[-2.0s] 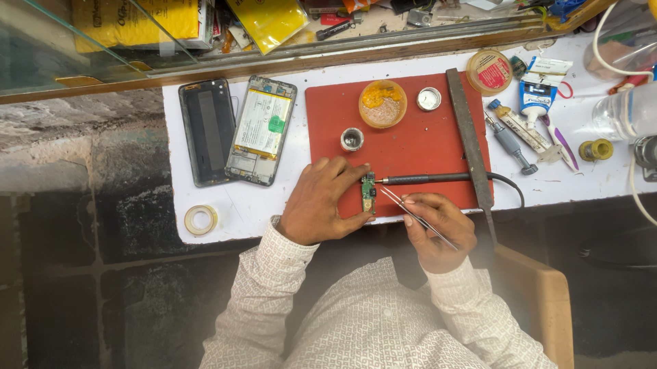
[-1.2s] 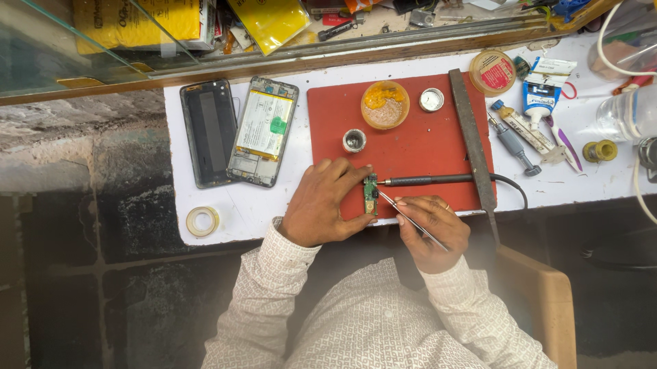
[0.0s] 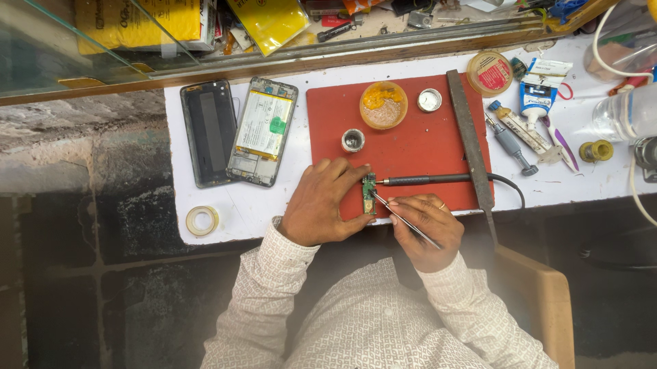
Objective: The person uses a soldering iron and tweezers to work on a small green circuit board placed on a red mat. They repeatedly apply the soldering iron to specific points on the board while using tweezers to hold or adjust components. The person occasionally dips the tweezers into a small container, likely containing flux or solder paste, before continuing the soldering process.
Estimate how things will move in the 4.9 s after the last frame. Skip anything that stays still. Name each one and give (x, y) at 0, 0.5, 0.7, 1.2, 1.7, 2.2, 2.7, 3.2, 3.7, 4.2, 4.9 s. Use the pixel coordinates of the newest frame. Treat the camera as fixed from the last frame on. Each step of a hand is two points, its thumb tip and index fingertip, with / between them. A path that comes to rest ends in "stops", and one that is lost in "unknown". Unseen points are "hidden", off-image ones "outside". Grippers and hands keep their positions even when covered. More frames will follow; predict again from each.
left hand: (371, 221)/(365, 166) (371, 222)/(366, 163) (372, 223)/(366, 158) (381, 221)/(362, 202) (380, 218)/(368, 200) stops
right hand: (393, 216)/(393, 203) (393, 216)/(393, 201) (392, 216)/(393, 202) (393, 215)/(394, 201) (392, 216)/(393, 200) (401, 211)/(405, 198) (398, 211)/(401, 202) stops

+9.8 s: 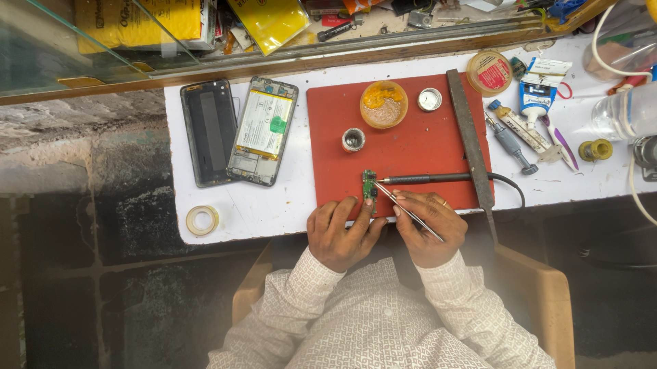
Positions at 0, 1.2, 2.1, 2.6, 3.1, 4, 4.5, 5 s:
metal tweezers: (410, 212) (410, 215) (413, 215) (414, 214) (473, 199) (428, 108) (465, 111) (435, 212)
right hand: (396, 206)/(400, 197) (396, 209)/(398, 201) (398, 210)/(402, 201) (401, 209)/(407, 199) (454, 196)/(460, 179) (414, 108)/(412, 97) (449, 119)/(451, 104) (426, 212)/(428, 201)

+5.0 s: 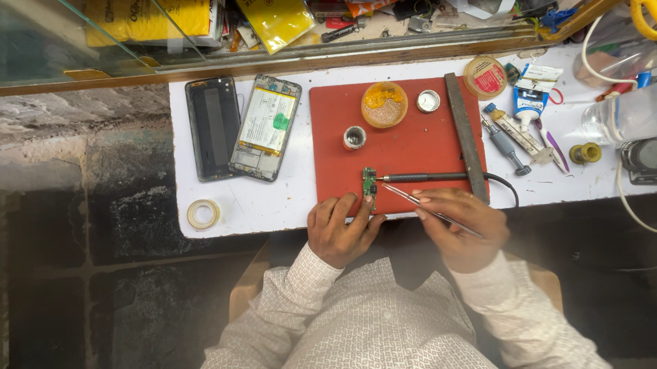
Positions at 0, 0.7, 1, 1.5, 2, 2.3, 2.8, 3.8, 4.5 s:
metal tweezers: (432, 210) (415, 207) (414, 207) (414, 207) (413, 207) (413, 206) (415, 204) (420, 222) (411, 215)
right hand: (423, 210)/(426, 199) (403, 204)/(406, 195) (404, 204)/(406, 194) (402, 204)/(406, 194) (403, 205)/(405, 196) (402, 204)/(405, 197) (405, 203)/(408, 192) (407, 223)/(411, 211) (400, 214)/(403, 204)

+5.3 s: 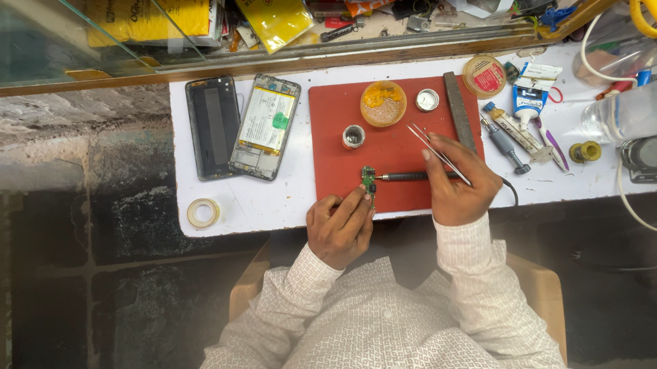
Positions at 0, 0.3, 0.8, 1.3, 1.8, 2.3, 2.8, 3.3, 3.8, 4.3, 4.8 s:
metal tweezers: (440, 155) (439, 139) (448, 158) (457, 214) (442, 216) (444, 218) (431, 222) (426, 212) (412, 208) stops
right hand: (428, 151)/(435, 138) (423, 137)/(432, 126) (433, 155)/(442, 142) (446, 208)/(445, 204) (427, 213)/(432, 204) (433, 216)/(434, 207) (417, 221)/(420, 210) (413, 210)/(418, 202) (400, 205)/(404, 196) stops

